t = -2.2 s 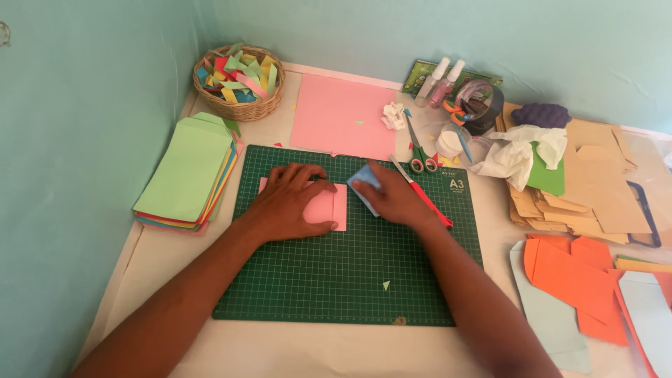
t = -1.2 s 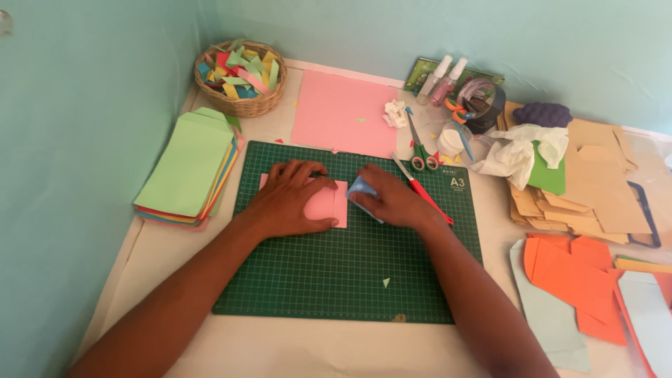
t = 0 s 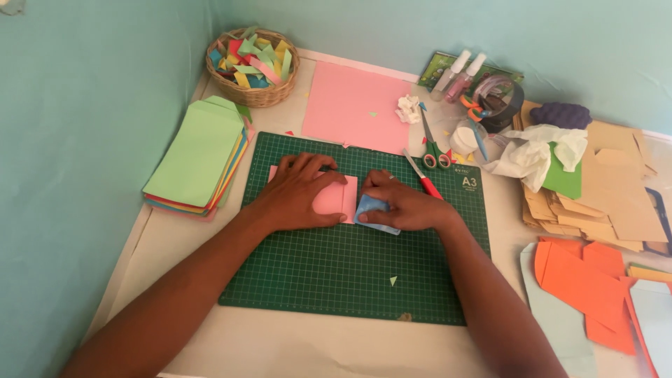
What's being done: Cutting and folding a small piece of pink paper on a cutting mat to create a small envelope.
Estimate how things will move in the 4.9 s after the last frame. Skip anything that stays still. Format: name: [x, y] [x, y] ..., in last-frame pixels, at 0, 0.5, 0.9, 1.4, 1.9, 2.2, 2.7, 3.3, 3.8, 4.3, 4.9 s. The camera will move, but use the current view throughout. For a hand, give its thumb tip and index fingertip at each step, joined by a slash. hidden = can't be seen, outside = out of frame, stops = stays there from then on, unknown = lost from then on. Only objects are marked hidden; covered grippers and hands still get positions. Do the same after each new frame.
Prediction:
blue plastic card: [377, 212] [377, 210] [375, 193] [373, 181] [379, 205] [377, 213] [376, 201] [374, 179] [377, 202] [377, 207] [379, 213]
right hand: [360, 220]/[359, 210] [360, 217]/[364, 209] [365, 196]/[364, 186] [363, 181]/[371, 172] [363, 210]/[366, 201] [359, 223]/[364, 211] [362, 205]/[362, 195] [364, 181]/[369, 168] [362, 203]/[365, 194] [361, 211]/[358, 199] [362, 220]/[361, 207]

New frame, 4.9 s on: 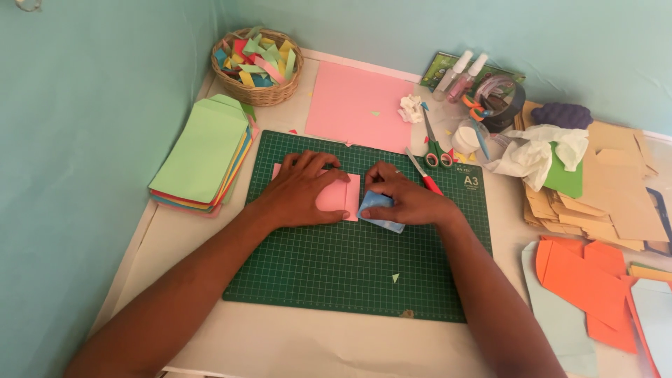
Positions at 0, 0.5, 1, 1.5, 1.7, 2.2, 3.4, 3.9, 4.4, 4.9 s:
blue plastic card: [380, 210] [377, 199] [374, 173] [379, 209] [379, 211] [371, 168] [375, 179] [381, 204] [380, 211] [375, 179]
right hand: [364, 217]/[362, 204] [363, 205]/[360, 192] [363, 174]/[369, 163] [360, 216]/[364, 205] [360, 220]/[362, 208] [360, 172]/[367, 159] [362, 182]/[367, 171] [364, 209]/[365, 200] [361, 222]/[361, 210] [362, 183]/[370, 167]

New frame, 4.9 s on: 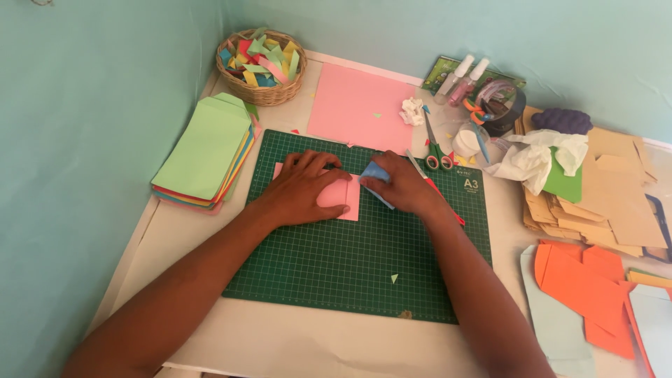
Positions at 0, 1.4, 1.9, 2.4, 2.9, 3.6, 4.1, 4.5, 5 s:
blue plastic card: [376, 181] [375, 178] [379, 192] [380, 210] [378, 185] [381, 197] [380, 210] stops
right hand: [363, 184]/[371, 168] [365, 179]/[372, 167] [364, 194]/[368, 185] [362, 219]/[361, 208] [364, 186]/[371, 178] [367, 200]/[371, 195] [361, 218]/[364, 209] stops

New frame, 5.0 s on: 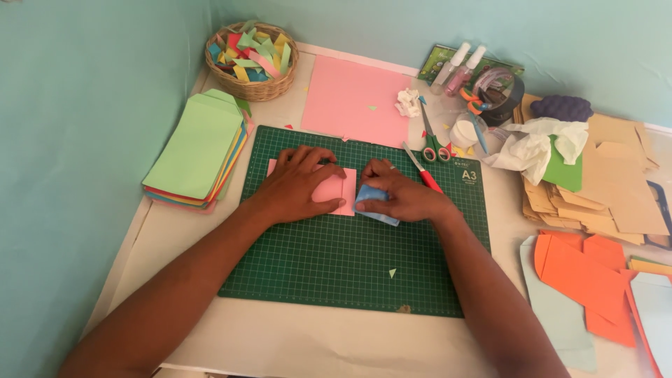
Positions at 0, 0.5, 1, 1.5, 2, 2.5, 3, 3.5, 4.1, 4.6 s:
blue plastic card: [376, 203] [374, 197] [373, 177] [375, 174] [374, 204] [372, 175] [376, 185] [373, 190] [373, 167] [375, 200]
right hand: [356, 210]/[363, 204] [357, 204]/[358, 195] [361, 179]/[367, 169] [362, 172]/[373, 169] [357, 212]/[358, 200] [359, 176]/[369, 167] [363, 187]/[368, 179] [358, 195]/[360, 183] [361, 165]/[371, 155] [355, 206]/[361, 197]

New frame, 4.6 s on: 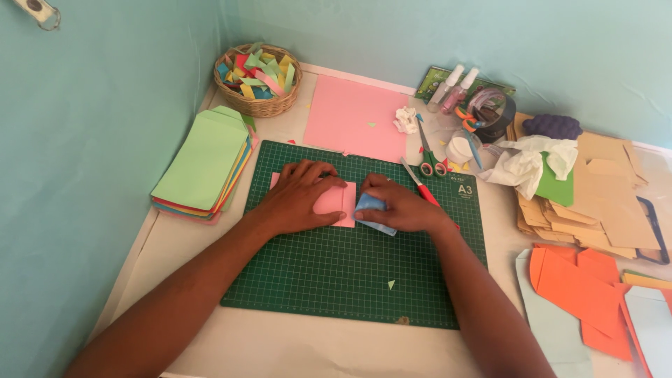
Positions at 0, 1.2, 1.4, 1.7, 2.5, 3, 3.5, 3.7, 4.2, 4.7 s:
blue plastic card: [375, 212] [374, 198] [373, 190] [370, 182] [377, 211] [375, 184] [376, 182] [379, 189] [379, 219] [374, 193]
right hand: [356, 217]/[361, 209] [359, 200]/[364, 191] [360, 190]/[366, 181] [358, 181]/[365, 174] [359, 214]/[361, 206] [362, 183]/[369, 175] [362, 177]/[377, 176] [368, 183]/[377, 183] [362, 220]/[368, 217] [363, 191]/[367, 182]

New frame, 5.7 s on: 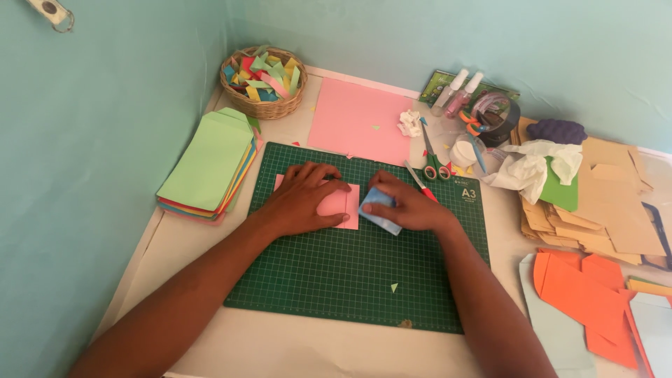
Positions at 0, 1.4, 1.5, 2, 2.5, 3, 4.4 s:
blue plastic card: [380, 209] [380, 192] [381, 204] [380, 206] [381, 221] [378, 200] [378, 219]
right hand: [365, 209]/[370, 206] [368, 186]/[380, 185] [368, 202]/[375, 197] [369, 205]/[369, 201] [364, 224]/[363, 215] [367, 199]/[369, 191] [364, 224]/[362, 213]

